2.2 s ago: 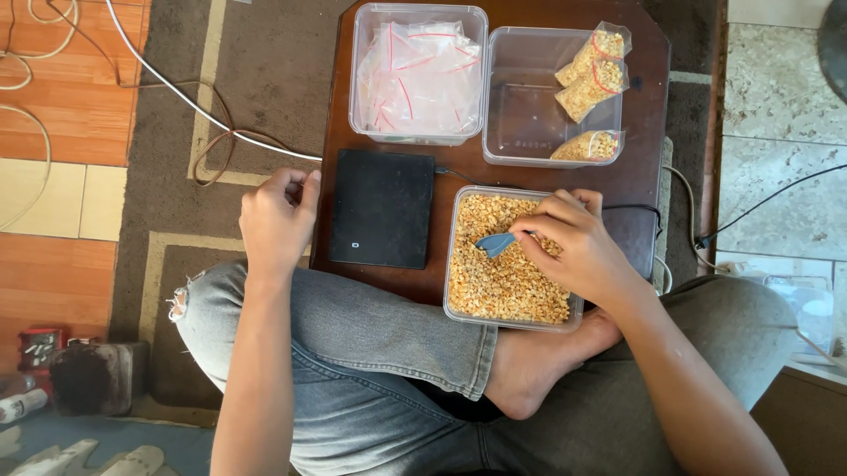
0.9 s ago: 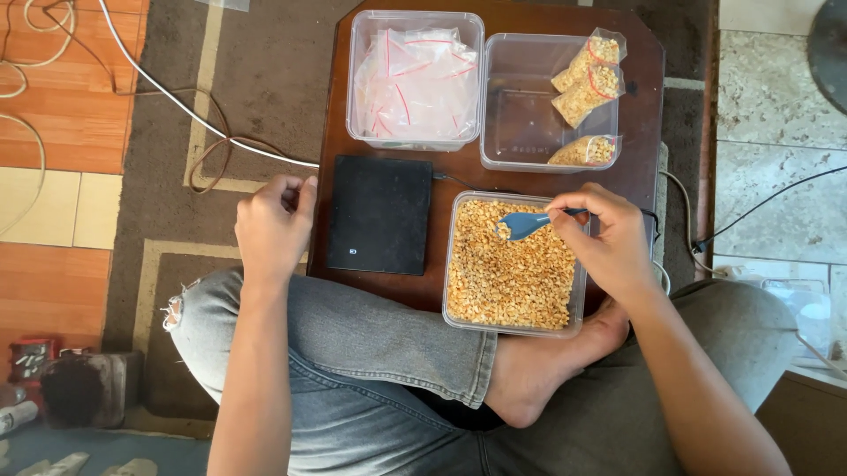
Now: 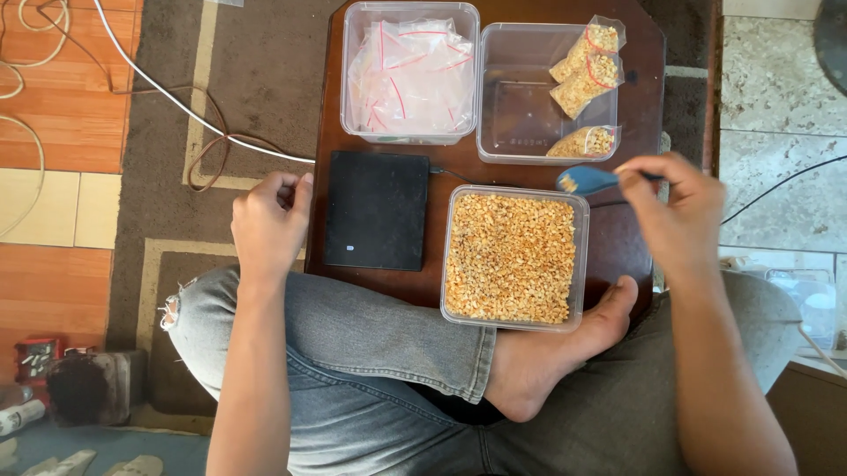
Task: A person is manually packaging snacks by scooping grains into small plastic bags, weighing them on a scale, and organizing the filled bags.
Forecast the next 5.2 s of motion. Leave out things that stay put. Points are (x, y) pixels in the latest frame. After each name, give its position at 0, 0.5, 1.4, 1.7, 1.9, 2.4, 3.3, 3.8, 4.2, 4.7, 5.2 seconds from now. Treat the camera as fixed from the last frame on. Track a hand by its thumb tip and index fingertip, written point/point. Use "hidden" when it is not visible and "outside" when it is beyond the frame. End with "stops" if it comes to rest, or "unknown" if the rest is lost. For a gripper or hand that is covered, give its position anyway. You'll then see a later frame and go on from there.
blue plastic spoon: (598, 178) (646, 133) (516, 240) (516, 240) (516, 240) (516, 240) (519, 238) (506, 242) (509, 243) (505, 229) (519, 234)
small zip bag of grains: (582, 143) (582, 143) (582, 143) (582, 143) (580, 140) (586, 124) (454, 218) (454, 212) (448, 211) (442, 208) (450, 210)
left hand: (304, 179)/(303, 196) (304, 180)/(302, 195) (307, 182)/(304, 196) (316, 183)/(313, 198) (325, 185)/(322, 198) (372, 188)/(371, 198) (484, 238)/(494, 203) (475, 232)/(475, 185) (468, 231)/(468, 183) (466, 224)/(462, 179) (477, 225)/(467, 180)
right hand: (621, 176)/(616, 168) (675, 138)/(666, 136) (651, 133)/(646, 120) (616, 133)/(611, 128) (609, 125)/(601, 126) (619, 112)/(610, 107) (550, 234)/(545, 212) (544, 232)/(543, 225) (534, 228)/(530, 226) (541, 230)/(534, 218) (542, 226)/(539, 221)

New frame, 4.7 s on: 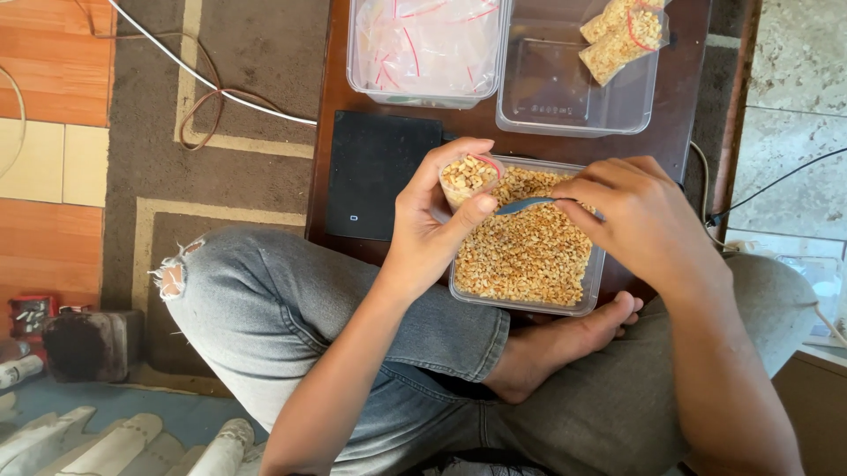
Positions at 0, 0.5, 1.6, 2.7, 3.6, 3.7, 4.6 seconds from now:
blue plastic spoon: (524, 204) (539, 209) (605, 188) hidden (553, 202) stops
small zip bag of grains: (468, 180) (474, 182) (513, 211) (552, 221) (610, 80) stops
left hand: (492, 198)/(488, 147) (502, 199)/(492, 148) (543, 233)/(533, 185) (552, 250)/(528, 158) (530, 223)/(532, 195) (528, 224)/(531, 196) (525, 219)/(526, 197)
right hand: (563, 207)/(556, 193) (564, 203)/(561, 196) (663, 193)/(658, 189) (540, 246)/(556, 173) (625, 90)/(621, 46) (622, 96)/(622, 41) (592, 82)/(620, 35)

